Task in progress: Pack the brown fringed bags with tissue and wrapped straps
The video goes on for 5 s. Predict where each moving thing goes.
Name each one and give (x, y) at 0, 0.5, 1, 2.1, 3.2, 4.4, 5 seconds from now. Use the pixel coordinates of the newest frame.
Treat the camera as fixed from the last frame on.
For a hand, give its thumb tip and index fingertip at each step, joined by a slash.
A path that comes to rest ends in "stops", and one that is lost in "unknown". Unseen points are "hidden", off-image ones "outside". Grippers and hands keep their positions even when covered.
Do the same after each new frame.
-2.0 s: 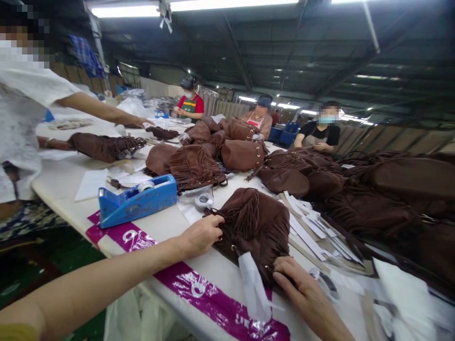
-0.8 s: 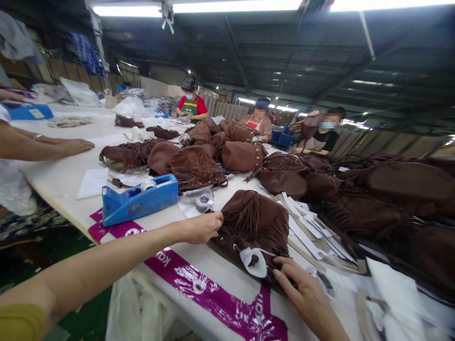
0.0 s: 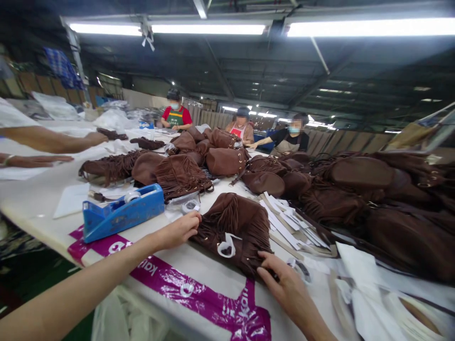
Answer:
white tissue paper: (227, 246) (225, 246) (224, 267) (221, 277) (220, 277) (221, 275) (217, 274)
left hand: (197, 230)/(195, 233) (216, 258)/(218, 244) (216, 272)/(226, 283) (221, 277)/(225, 287) (213, 290)/(214, 285) (213, 286)/(216, 288) (205, 265)/(207, 273)
right hand: (261, 268)/(259, 270) (228, 256)/(226, 250) (236, 275)/(226, 265) (226, 305)/(218, 297) (220, 280)/(231, 282) (223, 279)/(229, 279) (217, 276)/(223, 278)

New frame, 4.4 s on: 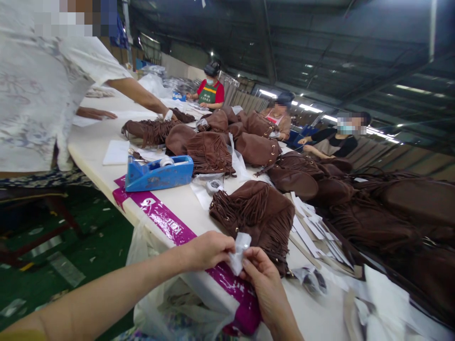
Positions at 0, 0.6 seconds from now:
left hand: (229, 259)/(232, 261) (225, 239)/(226, 247)

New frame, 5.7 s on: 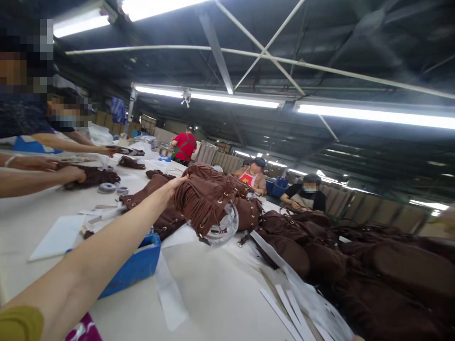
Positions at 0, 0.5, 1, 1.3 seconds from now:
brown fringed bag: hidden (239, 230) (212, 303) (227, 301)
plastic-wrapped shoulder strap: hidden (252, 295) outside outside

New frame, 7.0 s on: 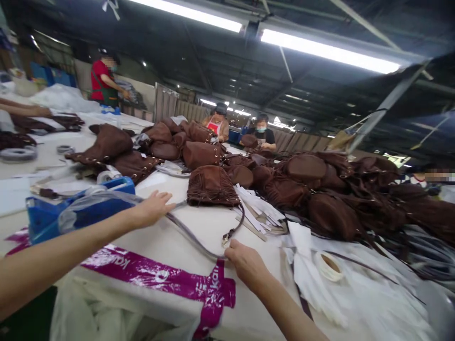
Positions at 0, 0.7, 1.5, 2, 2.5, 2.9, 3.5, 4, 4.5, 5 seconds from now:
plastic-wrapped shoulder strap: (167, 216) (158, 221) (154, 217) (157, 218) (157, 218) (160, 215) (155, 224) (156, 225) (139, 241) (138, 262)
left hand: (158, 210)/(173, 208) (234, 280)/(230, 282) (230, 274)/(232, 276) (232, 276)/(237, 278) (234, 276)/(240, 269) (237, 281)/(241, 281) (240, 284)/(245, 280) (238, 284)/(241, 277) (239, 284)/(243, 282) (234, 276)/(238, 279)
right hand: (235, 257)/(228, 264) (259, 265)/(260, 288) (251, 261)/(247, 266) (248, 259)/(250, 272) (248, 273)/(244, 283) (253, 283)/(243, 286) (260, 278)/(251, 283) (253, 271)/(251, 276) (255, 273)/(253, 277) (249, 266)/(247, 268)

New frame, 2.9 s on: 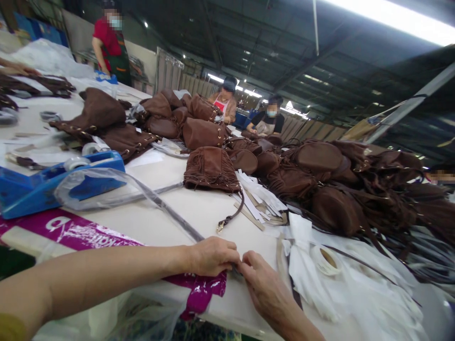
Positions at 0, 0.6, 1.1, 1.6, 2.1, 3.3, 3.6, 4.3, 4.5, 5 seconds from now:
plastic-wrapped shoulder strap: (151, 196) (145, 205) (145, 206) (126, 222) (124, 243) (125, 243) (126, 245) (111, 242) (109, 242) (95, 251)
left hand: (229, 269)/(233, 270) (232, 273)/(238, 269) (230, 272)/(234, 265) (232, 272)/(236, 270) (227, 264)/(231, 267) (234, 271)/(231, 273) (234, 270)/(235, 272) (237, 273)/(238, 270) (232, 267)/(242, 262) (245, 275)/(248, 273)
right hand: (246, 274)/(235, 275) (255, 270)/(244, 273) (247, 262)/(245, 267) (249, 263)/(247, 268) (243, 256)/(241, 257) (247, 261)/(246, 261) (249, 262)/(244, 260) (246, 272)/(242, 277) (249, 272)/(246, 280) (256, 279)/(246, 269)

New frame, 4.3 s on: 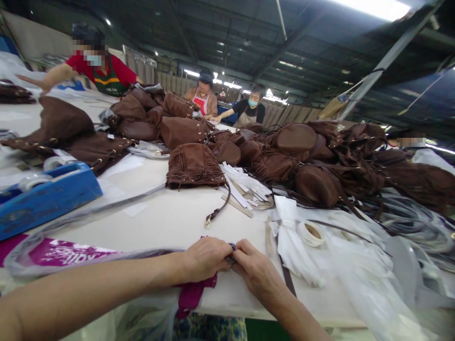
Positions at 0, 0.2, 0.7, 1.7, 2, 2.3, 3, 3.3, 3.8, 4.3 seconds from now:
plastic-wrapped shoulder strap: (85, 262) (82, 262) (66, 275) (58, 257) (61, 256) (66, 252) (80, 247) (83, 246) (94, 249) (98, 238)
left hand: (226, 264)/(227, 261) (220, 259)/(230, 253) (235, 264)/(237, 262) (222, 266)/(229, 266) (229, 275)/(235, 271) (225, 275)/(230, 270) (231, 261)/(234, 260) (232, 273)/(236, 263) (232, 268)/(235, 268) (230, 263)/(231, 260)
right hand: (235, 261)/(231, 267) (237, 261)/(235, 269) (245, 266)/(235, 258) (243, 280)/(228, 250) (247, 281)/(235, 239) (247, 278)/(232, 251) (248, 267)/(235, 234) (244, 267)/(237, 235) (249, 270)/(236, 240) (248, 259)/(236, 235)

